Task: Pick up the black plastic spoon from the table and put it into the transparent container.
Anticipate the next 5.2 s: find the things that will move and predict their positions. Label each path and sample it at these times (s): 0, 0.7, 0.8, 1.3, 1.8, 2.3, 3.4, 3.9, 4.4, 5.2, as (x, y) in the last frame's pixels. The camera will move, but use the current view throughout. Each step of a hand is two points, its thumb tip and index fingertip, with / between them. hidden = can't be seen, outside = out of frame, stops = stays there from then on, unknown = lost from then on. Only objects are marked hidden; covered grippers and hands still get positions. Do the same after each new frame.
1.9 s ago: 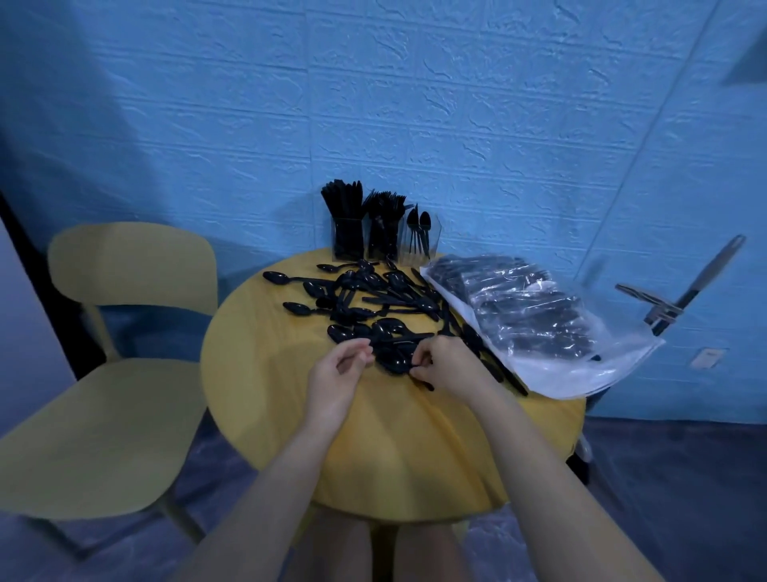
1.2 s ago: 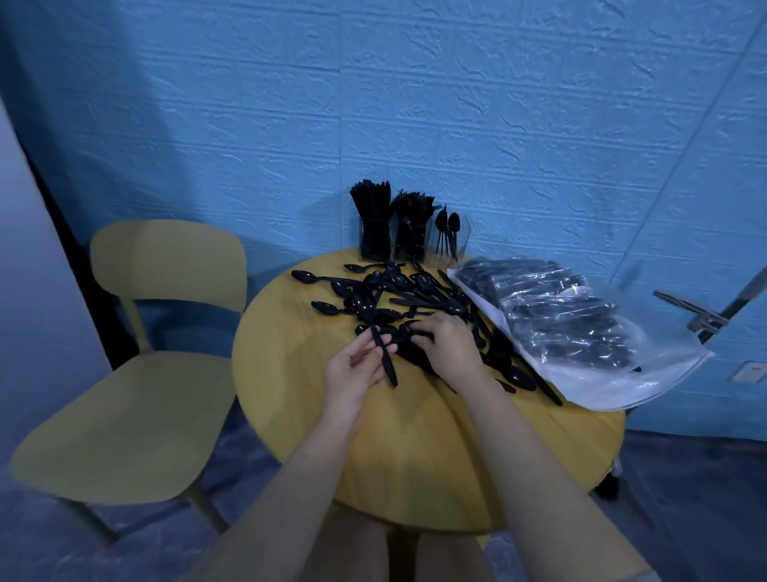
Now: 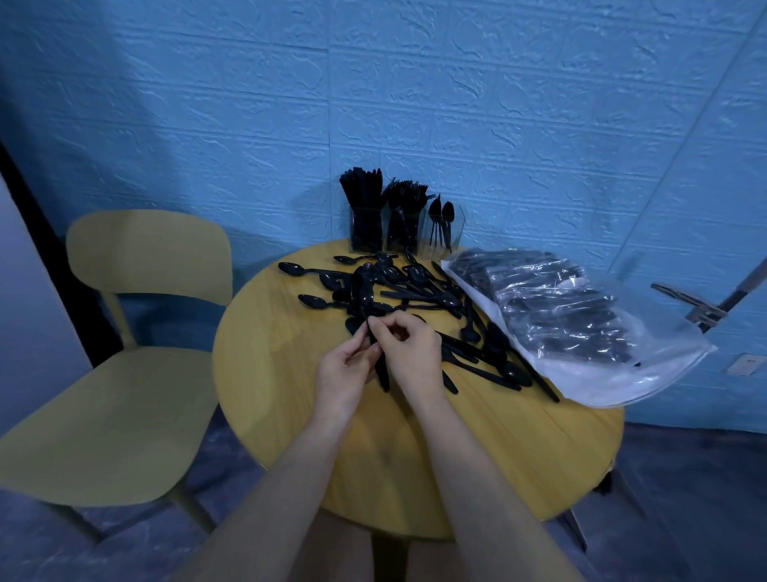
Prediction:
right hand: (373, 319)/(369, 327) (371, 318)/(369, 325) (398, 312)/(398, 315) (433, 343)/(450, 328) (452, 339)/(456, 333) (432, 306)/(434, 306) (456, 310)/(447, 308) (416, 292)/(414, 292) (388, 313)/(384, 314) (409, 300)/(406, 301)

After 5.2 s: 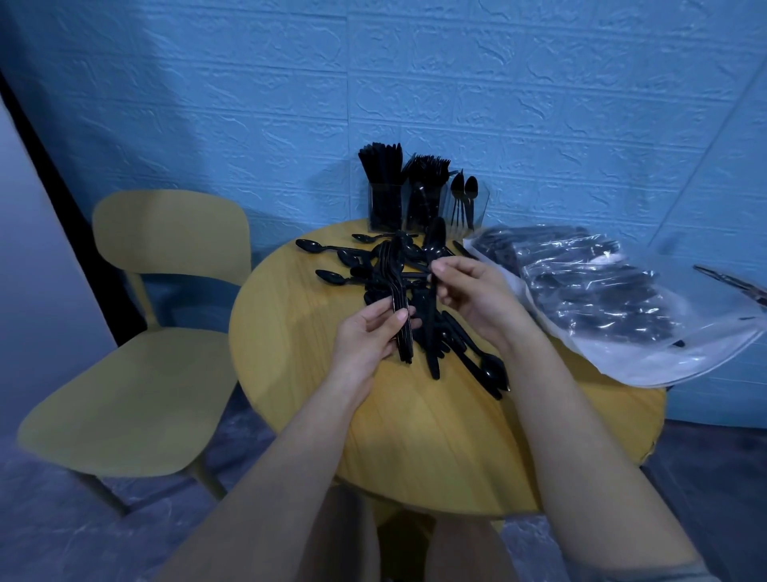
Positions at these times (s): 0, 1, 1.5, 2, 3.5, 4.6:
bunch of black plastic spoons: (398, 300) (379, 296) (383, 298) (392, 298) (361, 289) (375, 286)
left hand: (405, 312)/(397, 295) (389, 308)/(386, 293) (389, 309)/(389, 293) (400, 313)/(399, 293) (366, 293)/(367, 279) (388, 303)/(389, 283)
right hand: (431, 269)/(428, 270) (412, 304)/(426, 313) (432, 298)/(437, 304) (397, 268)/(402, 281) (414, 307)/(416, 315) (389, 278)/(384, 283)

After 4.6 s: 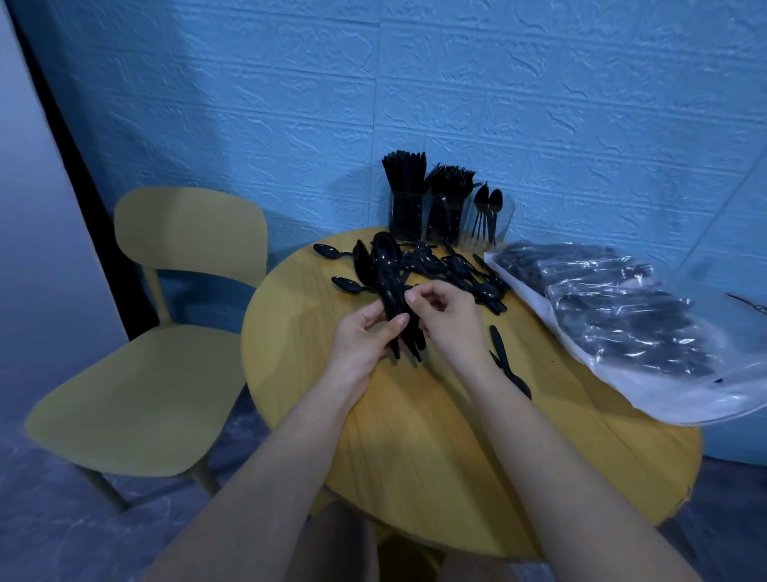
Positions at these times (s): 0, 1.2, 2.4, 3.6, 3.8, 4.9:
bunch of black plastic spoons: (394, 298) (401, 311) (390, 306) (410, 312) (406, 311) (391, 305)
left hand: (407, 317)/(409, 296) (412, 325)/(420, 318) (400, 313)/(409, 311) (416, 326)/(427, 321) (412, 323)/(424, 317) (404, 317)/(412, 310)
right hand: (409, 290)/(405, 295) (490, 329)/(502, 325) (411, 327)/(400, 315) (427, 298)/(415, 299) (423, 293)/(408, 301) (467, 336)/(477, 338)

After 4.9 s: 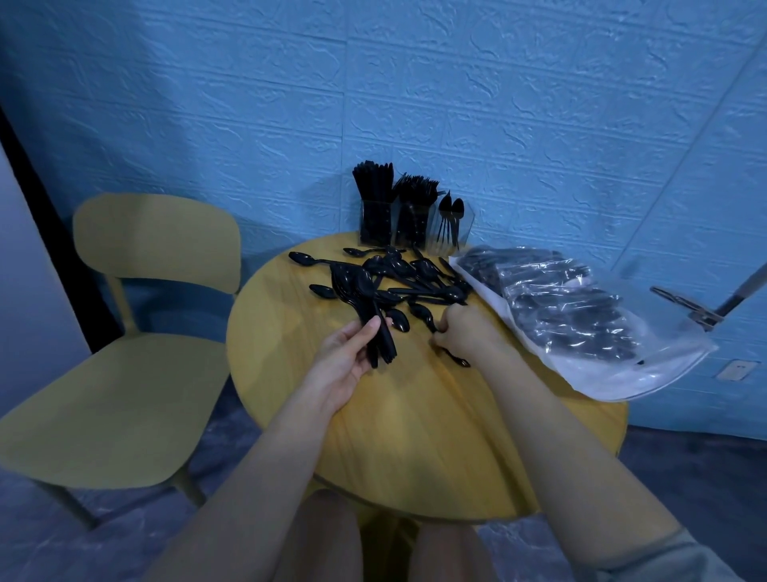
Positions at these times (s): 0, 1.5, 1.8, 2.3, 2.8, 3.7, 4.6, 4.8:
bunch of black plastic spoons: (368, 312) (476, 188) (472, 193) (472, 188) (480, 190) (461, 199) (455, 215) (455, 215)
left hand: (380, 322)/(386, 315) (478, 203)/(475, 213) (471, 203)/(470, 208) (460, 196)/(470, 193) (454, 197)/(458, 192) (442, 209)/(452, 208) (382, 249)/(386, 244) (372, 256)/(361, 249)
right hand: (436, 335)/(445, 337) (465, 186)/(468, 194) (464, 190)/(465, 201) (465, 187)/(466, 191) (473, 188)/(478, 193) (454, 198)/(459, 199) (432, 254)/(435, 264) (408, 259)/(414, 252)

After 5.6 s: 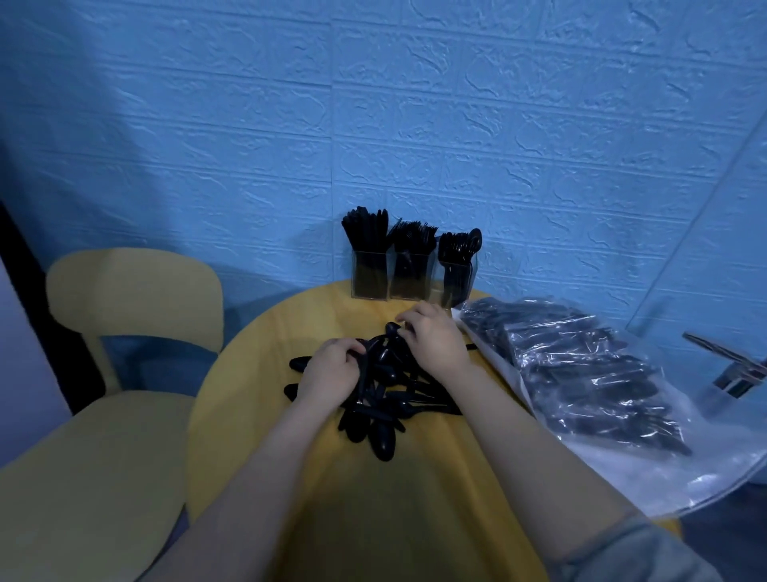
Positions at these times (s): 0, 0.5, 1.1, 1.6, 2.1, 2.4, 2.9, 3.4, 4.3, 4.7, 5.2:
bunch of black plastic spoons: hidden (382, 322) (319, 314) (272, 320) (293, 321) (315, 316) (314, 315) (298, 310) (345, 317) (333, 318) (322, 317)
black plastic spoon: (306, 364) hidden hidden (319, 367) (356, 312) (330, 296) hidden hidden hidden hidden hidden
pile of black plastic spoons: (386, 386) (357, 381) stops
left hand: (346, 350)/(365, 347) (312, 330)/(325, 322) (333, 331)/(328, 305) (282, 325)/(282, 310) (301, 327)/(301, 311) (322, 325)/(324, 304) (324, 328)/(324, 306) (308, 322)/(309, 311) (347, 337)/(357, 323) (342, 336)/(348, 325) (334, 331)/(337, 322)
right hand: (401, 323)/(399, 314) (392, 321)/(393, 321) (320, 319)/(317, 314) (339, 353)/(334, 356) (358, 312)/(358, 315) (336, 305)/(329, 306) (330, 314)/(325, 326) (333, 358)/(332, 353) (363, 288)/(361, 282) (358, 323)/(357, 324) (353, 304)/(359, 301)

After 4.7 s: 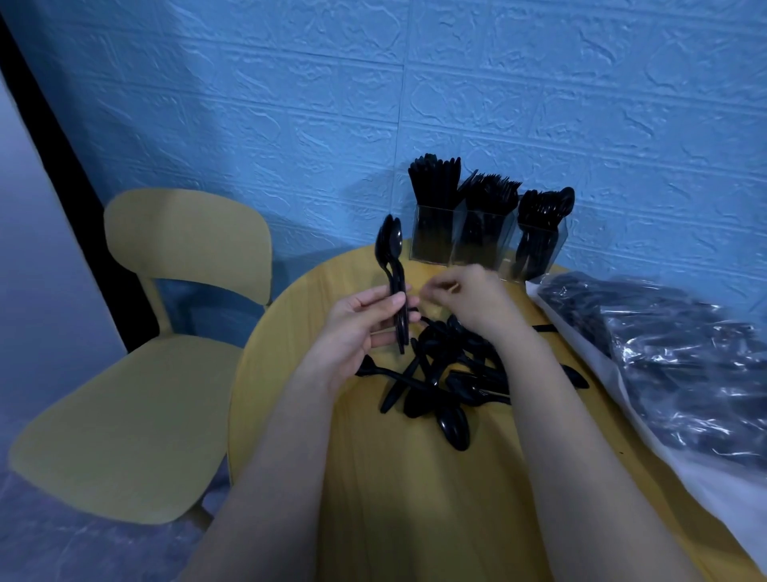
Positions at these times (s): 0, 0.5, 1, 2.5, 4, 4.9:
bunch of black plastic spoons: (395, 278) (382, 276) (393, 276) (407, 286) (393, 287) (419, 286)
black plastic spoon: (399, 377) (399, 377) (399, 377) (399, 377) (410, 256) hidden
left hand: (405, 301)/(413, 289) (395, 294)/(398, 284) (404, 297)/(406, 282) (418, 307)/(422, 292) (406, 297)/(410, 287) (438, 300)/(438, 289)
right hand: (421, 288)/(419, 289) (421, 264)/(426, 262) (396, 271)/(401, 273) (413, 268)/(405, 272) (413, 271)/(413, 264) (433, 284)/(429, 268)

